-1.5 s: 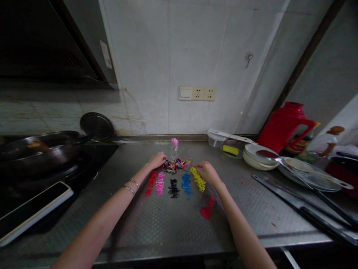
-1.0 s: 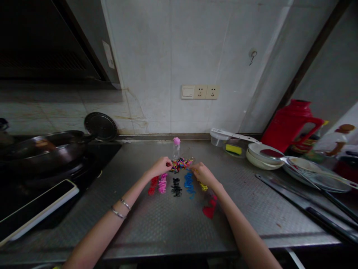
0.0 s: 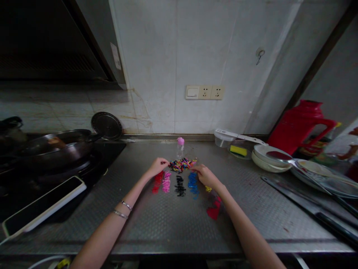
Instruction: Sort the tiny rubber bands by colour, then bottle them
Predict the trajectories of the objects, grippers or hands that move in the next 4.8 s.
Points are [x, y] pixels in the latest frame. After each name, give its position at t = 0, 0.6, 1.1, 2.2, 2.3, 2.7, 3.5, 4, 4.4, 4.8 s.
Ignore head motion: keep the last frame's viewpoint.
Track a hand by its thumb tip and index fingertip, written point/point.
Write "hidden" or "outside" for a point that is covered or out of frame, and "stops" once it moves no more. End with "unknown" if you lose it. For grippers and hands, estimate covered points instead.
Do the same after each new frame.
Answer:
left hand: [169, 163]/[170, 165] [160, 159]/[161, 161] [160, 160]/[161, 162] [165, 164]/[167, 164] [166, 165]/[167, 165] [168, 166]/[168, 165] [164, 161]/[164, 162] [163, 162]/[163, 162] [162, 168]/[163, 167] [161, 165]/[162, 164]
right hand: [200, 174]/[189, 170] [202, 161]/[198, 159] [197, 159]/[193, 158] [208, 168]/[200, 166] stops

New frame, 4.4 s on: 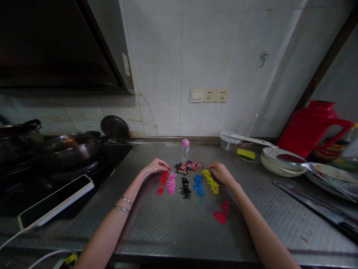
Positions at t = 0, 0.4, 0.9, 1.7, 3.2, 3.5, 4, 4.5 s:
left hand: [168, 169]/[168, 168] [166, 166]/[167, 166] [167, 168]/[168, 169] [167, 169]/[167, 170] [178, 167]/[180, 168] [181, 170]/[183, 171] [184, 170]/[185, 168] [183, 168]/[186, 167]
right hand: [213, 169]/[208, 170] [213, 169]/[208, 170] [212, 170]/[207, 171] [212, 170]/[208, 171] [190, 173]/[187, 173] [189, 170]/[187, 171] stops

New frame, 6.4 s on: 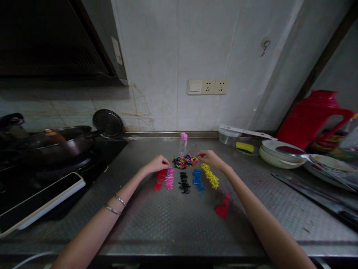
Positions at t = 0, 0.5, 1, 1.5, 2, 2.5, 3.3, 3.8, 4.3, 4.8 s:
yellow rubber band: [197, 157] [205, 162] hidden hidden hidden hidden hidden hidden hidden hidden
left hand: [170, 166]/[171, 168] [168, 168]/[170, 169] [170, 169]/[171, 170] [172, 168]/[173, 170] [166, 156]/[166, 160] [165, 156]/[165, 160] [164, 157]/[165, 159] [166, 160]/[168, 160] [174, 161]/[175, 161] [172, 160]/[174, 160]
right hand: [200, 158]/[195, 159] [209, 163]/[206, 163] [209, 162]/[205, 163] [207, 161]/[202, 163] [200, 160]/[199, 159] [201, 160]/[200, 161] [178, 168]/[176, 170] [187, 165]/[184, 165] [198, 163]/[194, 162] [197, 164]/[194, 163]

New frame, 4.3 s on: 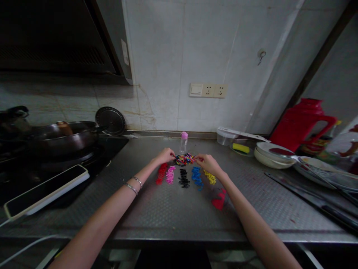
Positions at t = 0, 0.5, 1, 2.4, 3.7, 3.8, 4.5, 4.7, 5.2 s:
black rubber band: hidden [174, 156] [177, 153] [185, 167] hidden hidden hidden hidden hidden
left hand: [175, 158]/[176, 158] [172, 158]/[174, 157] [175, 153]/[176, 153] [183, 171]/[187, 167] [174, 163]/[175, 162] stops

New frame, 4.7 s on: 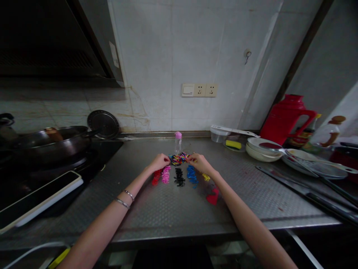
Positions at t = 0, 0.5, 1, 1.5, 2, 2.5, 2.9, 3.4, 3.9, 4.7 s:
right hand: [190, 162]/[187, 162] [189, 162]/[187, 163] [189, 162]/[186, 162] [186, 162]/[180, 160] [181, 162]/[177, 162] [183, 159]/[177, 158] [184, 161]/[178, 157] [182, 164]/[176, 162] [181, 165]/[175, 165] [179, 163]/[178, 163]

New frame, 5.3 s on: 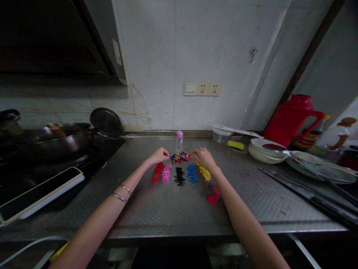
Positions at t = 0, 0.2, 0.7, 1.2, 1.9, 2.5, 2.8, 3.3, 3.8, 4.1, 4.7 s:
red rubber band: hidden hidden hidden hidden hidden hidden hidden hidden [187, 159] [190, 157] [161, 158]
left hand: [169, 158]/[170, 159] [182, 160]/[184, 162] [198, 165]/[200, 165] [173, 164]/[174, 166] [177, 170]/[178, 172] [184, 166]/[184, 167] [161, 152]/[161, 153] [158, 156]/[159, 155] [158, 156]/[160, 155] [158, 156]/[160, 155] [155, 155]/[157, 155]
right hand: [194, 155]/[193, 154] [200, 152]/[198, 151] [202, 151]/[200, 151] [201, 153]/[200, 152] [200, 153]/[199, 153] [200, 154]/[197, 153] [197, 156]/[194, 155] [194, 159]/[193, 158] [189, 159]/[190, 162] [191, 157]/[190, 158] [164, 159]/[162, 159]

